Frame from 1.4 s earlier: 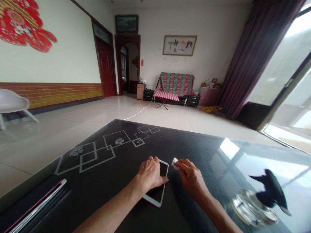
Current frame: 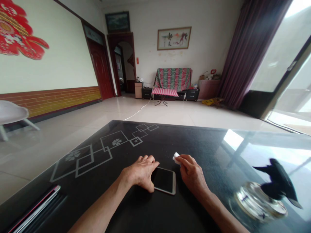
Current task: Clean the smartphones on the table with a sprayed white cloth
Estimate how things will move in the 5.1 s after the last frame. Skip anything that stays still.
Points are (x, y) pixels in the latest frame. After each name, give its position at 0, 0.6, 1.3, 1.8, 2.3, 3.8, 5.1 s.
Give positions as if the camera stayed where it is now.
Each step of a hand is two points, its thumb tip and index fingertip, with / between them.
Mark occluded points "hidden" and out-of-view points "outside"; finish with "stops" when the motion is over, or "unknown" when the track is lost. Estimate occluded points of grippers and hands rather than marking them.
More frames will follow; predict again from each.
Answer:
white and gold smartphone: (158, 179) (160, 180) (158, 171) (161, 173) (162, 171) (159, 170) (162, 176)
small white cloth: (176, 158) (179, 165) (183, 164) (182, 163) (182, 167) (177, 170) (180, 163)
left hand: (153, 192)/(161, 170) (157, 193)/(164, 174) (155, 184)/(166, 165) (157, 184)/(170, 168) (158, 184)/(172, 166) (160, 181)/(168, 166) (165, 190)/(173, 173)
right hand: (183, 163)/(174, 159) (187, 172)/(179, 167) (190, 171)/(183, 166) (188, 171)/(183, 166) (186, 175)/(180, 168) (184, 183)/(177, 171) (188, 173)/(182, 167)

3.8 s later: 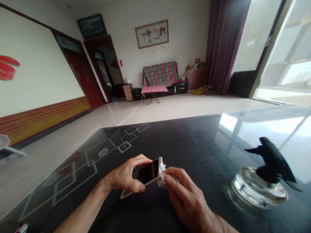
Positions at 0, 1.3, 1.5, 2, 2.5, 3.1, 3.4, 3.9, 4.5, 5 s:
white and gold smartphone: (144, 176) (147, 183) (147, 183) (145, 178) (148, 183) (150, 185) (148, 182) (148, 179) stops
small white cloth: (162, 173) (165, 164) (166, 164) (163, 168) (163, 162) (163, 162) (160, 162) (172, 169) (166, 166) (167, 165)
left hand: (145, 189)/(155, 169) (149, 201)/(161, 176) (149, 199)/(160, 174) (147, 194)/(157, 170) (151, 194)/(162, 171) (154, 200)/(162, 169) (151, 200)/(160, 167) (149, 197)/(159, 167) (149, 195)/(159, 166) (150, 197)/(160, 167)
right hand: (172, 186)/(160, 175) (175, 173)/(166, 168) (174, 174)/(166, 167) (171, 178)/(163, 173) (170, 171)/(163, 168) (171, 172)/(163, 169) (170, 173)/(162, 171) (180, 165)/(176, 166) (169, 170)/(164, 166) (172, 171)/(167, 167)

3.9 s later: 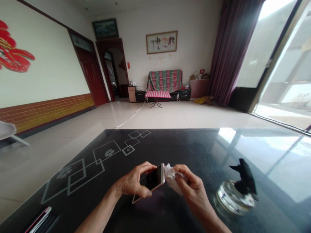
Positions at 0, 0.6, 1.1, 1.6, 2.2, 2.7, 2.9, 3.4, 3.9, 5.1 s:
white and gold smartphone: (150, 181) (150, 181) (151, 181) (151, 181) (149, 180) (150, 182) (150, 183) (148, 180) (149, 181) (154, 188)
small white cloth: (171, 175) (166, 172) (167, 171) (166, 173) (166, 174) (165, 173) (167, 171) (164, 175) (165, 173) (169, 180)
left hand: (150, 196)/(160, 172) (151, 194)/(160, 171) (151, 196)/(160, 172) (151, 196)/(161, 171) (149, 194)/(158, 171) (151, 196)/(161, 174) (151, 199)/(161, 175) (149, 193)/(158, 172) (150, 194)/(159, 171) (153, 205)/(156, 173)
right hand: (177, 173)/(174, 174) (168, 176)/(165, 172) (171, 177)/(166, 173) (172, 179)/(165, 176) (174, 178)/(169, 178) (171, 179)/(164, 175) (173, 176)/(167, 173) (170, 182)/(162, 177) (170, 181)/(163, 176) (175, 182)/(171, 177)

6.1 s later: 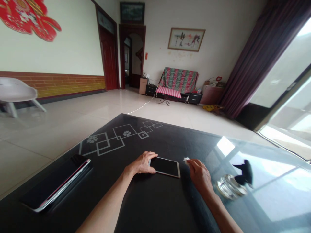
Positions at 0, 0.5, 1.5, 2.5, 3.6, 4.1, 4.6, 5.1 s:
small white cloth: (187, 161) (196, 174) stops
left hand: (154, 173)/(159, 156) (154, 173)/(158, 155) (152, 175)/(159, 154) (150, 171)/(158, 153) (149, 169)/(155, 150) (151, 170)/(155, 151) (151, 170)/(156, 152) (151, 170)/(154, 151)
right hand: (191, 164)/(186, 161) (182, 177)/(176, 171) (175, 176)/(170, 157) (173, 177)/(169, 158) (170, 176)/(170, 159) (172, 177)/(167, 159) (174, 177)/(167, 157) (174, 176)/(166, 158)

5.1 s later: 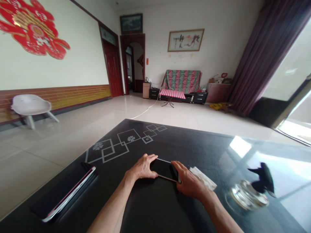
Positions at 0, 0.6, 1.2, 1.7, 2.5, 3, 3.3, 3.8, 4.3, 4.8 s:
white and gold smartphone: (164, 169) (165, 171) (168, 171) (168, 165) (175, 176) (208, 228) outside outside outside outside
left hand: (156, 176)/(158, 155) (155, 179)/(159, 158) (156, 184)/(161, 161) (158, 182)/(163, 167) (162, 190)/(170, 172) (178, 220)/(189, 198) outside/(222, 227) outside outside outside
right hand: (181, 182)/(171, 162) (181, 181)/(170, 162) (183, 181)/(172, 159) (178, 170)/(179, 146) (184, 184)/(185, 159) outside/(209, 202) outside/(237, 229) outside outside outside

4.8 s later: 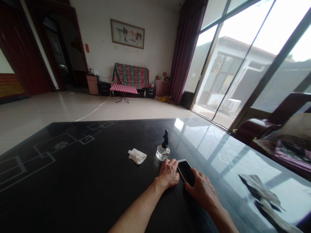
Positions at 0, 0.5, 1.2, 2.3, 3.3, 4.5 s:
white and gold smartphone: (187, 173) (185, 172) hidden hidden (177, 170) (177, 170)
dark blue smartphone with red edge: outside outside outside outside (95, 175) (98, 176)
left hand: (178, 174)/(180, 164) (180, 172)/(179, 165) (106, 183)/(106, 179) outside (104, 182)/(102, 164) (109, 179)/(103, 162)
right hand: (188, 182)/(191, 169) (188, 181)/(190, 168) (111, 180)/(110, 171) outside (120, 178)/(117, 163) (116, 178)/(115, 162)

